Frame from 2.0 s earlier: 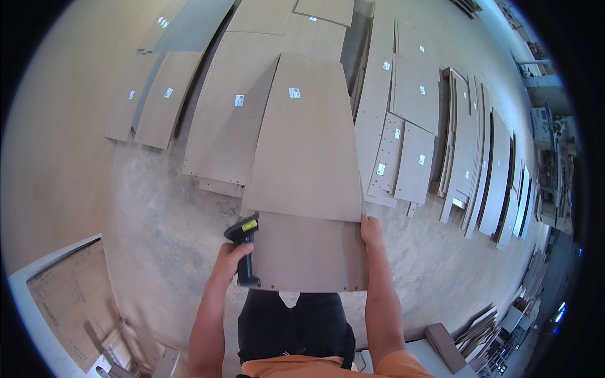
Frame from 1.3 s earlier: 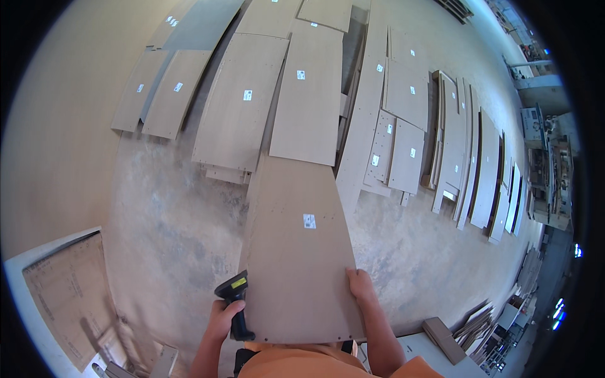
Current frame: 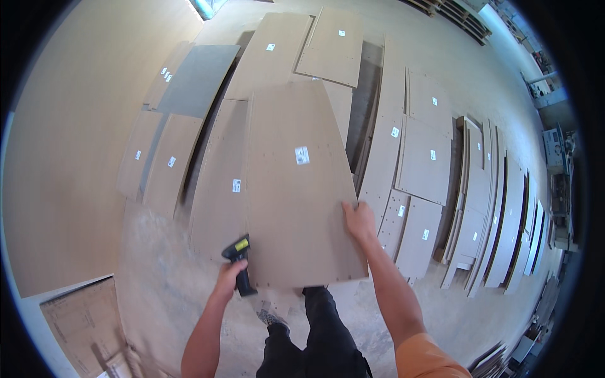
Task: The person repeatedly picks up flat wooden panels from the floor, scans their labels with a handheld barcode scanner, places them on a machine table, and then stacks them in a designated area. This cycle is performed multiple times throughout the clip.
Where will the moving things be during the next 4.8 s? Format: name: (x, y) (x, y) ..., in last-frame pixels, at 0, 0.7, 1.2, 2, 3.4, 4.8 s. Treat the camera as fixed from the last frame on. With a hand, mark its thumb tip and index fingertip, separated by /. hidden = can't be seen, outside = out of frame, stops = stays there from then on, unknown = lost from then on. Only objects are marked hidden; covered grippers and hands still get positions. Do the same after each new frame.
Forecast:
black handheld barcode scanner: (239, 260) (187, 269) (231, 340) outside outside outside
long wooden panel with drilled holes: (301, 181) (265, 86) (274, 56) (274, 56) hidden hidden
left hand: (243, 260)/(246, 271) (188, 271)/(195, 279) (236, 345)/(246, 349) outside outside outside
right hand: (345, 202)/(357, 208) (300, 113)/(297, 118) (271, 276)/(275, 275) outside outside outside

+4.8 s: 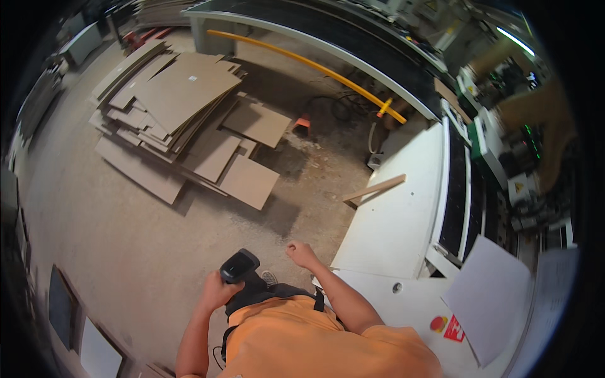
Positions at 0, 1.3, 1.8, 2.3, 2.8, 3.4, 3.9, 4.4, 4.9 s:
black handheld barcode scanner: (238, 268) (186, 81) (188, 81) (194, 137) (215, 148) (236, 65) (312, 63) (318, 55) (320, 43)
large square wooden panel: (184, 89) (198, 79) (197, 83) (207, 97) (232, 72) (310, 30) (319, 29) stops
small wooden panel with drilled holes: hidden hidden hidden hidden (410, 64) (410, 64) (410, 64) (408, 66) (381, 53)
left hand: (241, 284)/(235, 283) (184, 85)/(182, 84) (185, 84)/(184, 84) (199, 133)/(198, 139) (218, 143)/(219, 145) (242, 64)/(241, 67) (319, 62)/(315, 67) (322, 53)/(322, 60) (322, 42)/(324, 48)
right hand: (287, 251)/(290, 248) (234, 87)/(238, 89) (231, 89)/(234, 91) (254, 94)/(256, 97) (277, 61)/(285, 67) (356, 80)/(358, 90) (367, 61)/(369, 63) (394, 71)/(400, 68) (360, 60)/(363, 54)

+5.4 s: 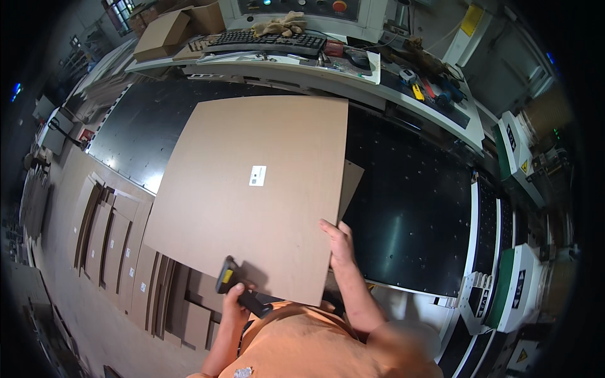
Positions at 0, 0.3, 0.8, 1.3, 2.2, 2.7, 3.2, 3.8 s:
black handheld barcode scanner: (234, 283) (177, 257) (309, 265) (223, 202) (233, 178) (219, 191) (221, 257) outside
large square wooden panel: (253, 189) (311, 209) (400, 218) (423, 207) (470, 223) (461, 214) (439, 207) (417, 315)
small wooden panel with drilled holes: (351, 184) (351, 184) (351, 184) (246, 202) (257, 187) (263, 191) (271, 190) (226, 325)
left hand: (237, 283)/(247, 287) (186, 257)/(192, 256) (315, 274)/(315, 273) (229, 203)/(234, 209) (239, 176)/(245, 183) (222, 194)/(222, 202) (221, 259)/(227, 258) outside/(219, 371)
right hand: (323, 223)/(322, 218) (402, 262)/(395, 257) (421, 312)/(415, 309) (377, 276)/(390, 273) (388, 252)/(393, 249) (388, 250)/(394, 247) (387, 249)/(396, 245) (279, 338)/(282, 325)

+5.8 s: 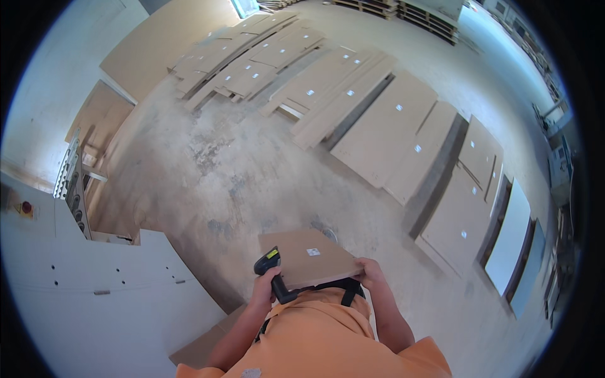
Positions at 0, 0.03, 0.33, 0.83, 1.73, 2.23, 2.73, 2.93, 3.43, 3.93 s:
black handheld barcode scanner: (271, 268) (266, 263) (228, 207) (202, 131) (188, 111) (192, 126) (193, 188) (197, 217) (255, 329) outside
small wooden panel with drilled holes: (310, 256) (304, 251) (261, 192) (231, 119) (231, 76) (234, 83) hidden hidden hidden hidden
left hand: (279, 275)/(282, 282) (272, 265)/(276, 272) (232, 201)/(239, 208) (203, 128)/(209, 135) (190, 107)/(191, 112) (196, 122)/(197, 126) (194, 179)/(201, 186) (197, 206)/(209, 210) (246, 319)/(255, 316) outside
right hand: (357, 267)/(351, 266) (352, 253)/(347, 253) (281, 185)/(279, 190) (235, 121)/(237, 125) (232, 75)/(232, 76) (240, 111)/(242, 113) (227, 151)/(232, 151) (218, 175)/(221, 173) (221, 260)/(222, 258) (265, 370)/(265, 366)

